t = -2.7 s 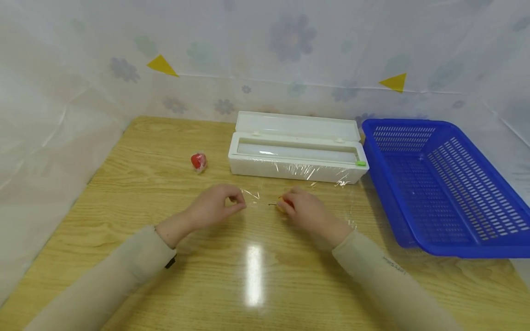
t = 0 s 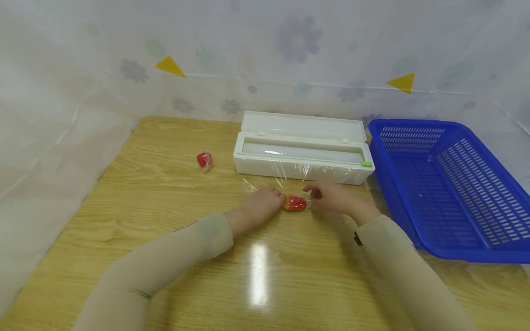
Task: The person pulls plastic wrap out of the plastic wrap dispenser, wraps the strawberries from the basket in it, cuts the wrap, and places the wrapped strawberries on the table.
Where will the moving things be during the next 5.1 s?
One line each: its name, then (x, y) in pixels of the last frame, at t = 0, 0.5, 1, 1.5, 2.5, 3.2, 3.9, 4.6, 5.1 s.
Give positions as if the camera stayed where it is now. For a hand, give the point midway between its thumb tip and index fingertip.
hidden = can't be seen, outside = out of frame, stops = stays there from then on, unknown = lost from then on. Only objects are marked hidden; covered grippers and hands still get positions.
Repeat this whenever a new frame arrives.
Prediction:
red and yellow strawberry: (295, 203) (297, 203) (294, 202) (296, 203) (297, 198) (297, 189) (298, 185) (299, 182) (301, 182)
sheet of clear plastic wrap: (295, 188) (296, 189) (298, 188) (298, 188) (299, 186) (299, 181) (299, 179) stops
left hand: (283, 202) (286, 201) (285, 199) (287, 198) (287, 195) (281, 182) (282, 184) (281, 182) (282, 178)
right hand: (310, 197) (330, 185) (305, 203) (310, 204) (312, 201) (308, 196) (311, 185) (321, 184) (320, 184)

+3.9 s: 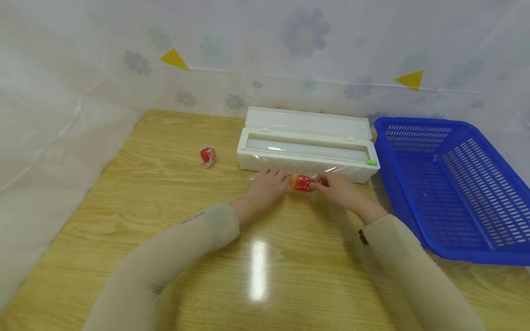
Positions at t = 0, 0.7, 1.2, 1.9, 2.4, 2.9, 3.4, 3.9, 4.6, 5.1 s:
left hand: (285, 181) (285, 179) (286, 176) (287, 180) (288, 181) (288, 180) (289, 181) (289, 179) (286, 176) (357, 161)
right hand: (315, 183) (325, 182) (324, 182) (322, 188) (322, 189) (368, 170) stops

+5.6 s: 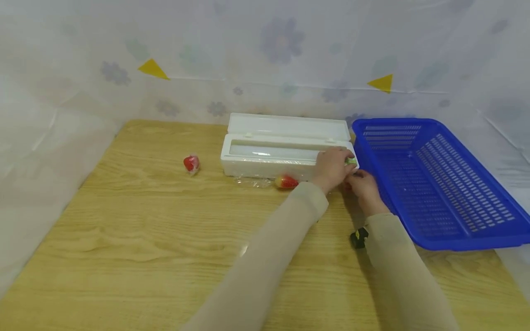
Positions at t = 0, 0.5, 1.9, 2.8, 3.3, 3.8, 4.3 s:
green slide cutter: (351, 161) hidden (333, 162) (326, 162) (318, 160) (307, 159) (297, 159)
left hand: (357, 162) (354, 161) (339, 162) (330, 161) (321, 161) (310, 160) (301, 160)

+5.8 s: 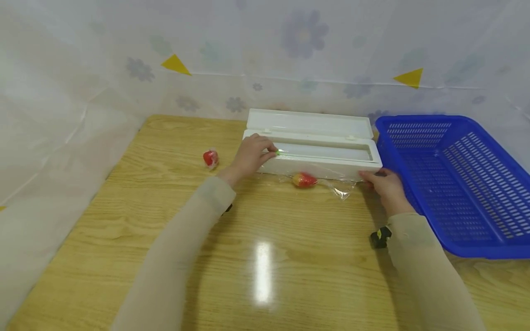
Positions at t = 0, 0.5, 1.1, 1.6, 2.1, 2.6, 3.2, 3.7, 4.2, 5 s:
red and yellow strawberry: (304, 180) (304, 180) (304, 180) (304, 180) (304, 180) (304, 180) (308, 195) (293, 184) (280, 184) (300, 180)
sheet of clear plastic wrap: (306, 177) (306, 177) (306, 177) (306, 177) (306, 177) (309, 185) (319, 197) (309, 189) (295, 198) (320, 204)
green slide cutter: (277, 153) (269, 152) (255, 151) (247, 150) stops
left hand: (280, 154) (272, 152) (257, 152) (250, 151) (266, 157) (284, 179) (290, 191) (278, 177) (275, 171) (299, 166)
right hand: (367, 172) (367, 172) (367, 172) (367, 172) (367, 172) (367, 175) (368, 186) (364, 177) (342, 174) (305, 187)

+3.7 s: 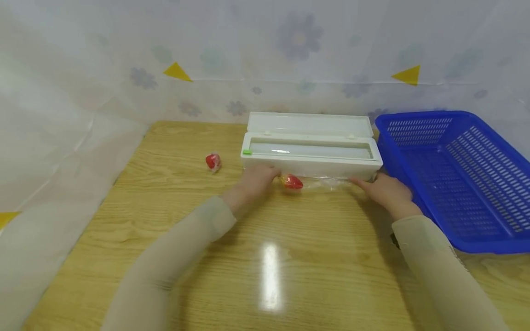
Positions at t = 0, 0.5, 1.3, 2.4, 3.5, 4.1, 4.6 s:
red and yellow strawberry: (291, 182) (280, 182) (300, 177) (303, 169) (309, 179) (304, 176) (287, 176)
sheet of clear plastic wrap: (304, 183) (294, 191) (319, 198) (302, 190) (309, 178) (304, 175) (287, 175)
left hand: (279, 178) (275, 172) (300, 166) (307, 158) (313, 169) (305, 169) (287, 170)
right hand: (365, 175) (342, 173) (306, 187) (306, 196) (318, 169) (308, 173) (291, 171)

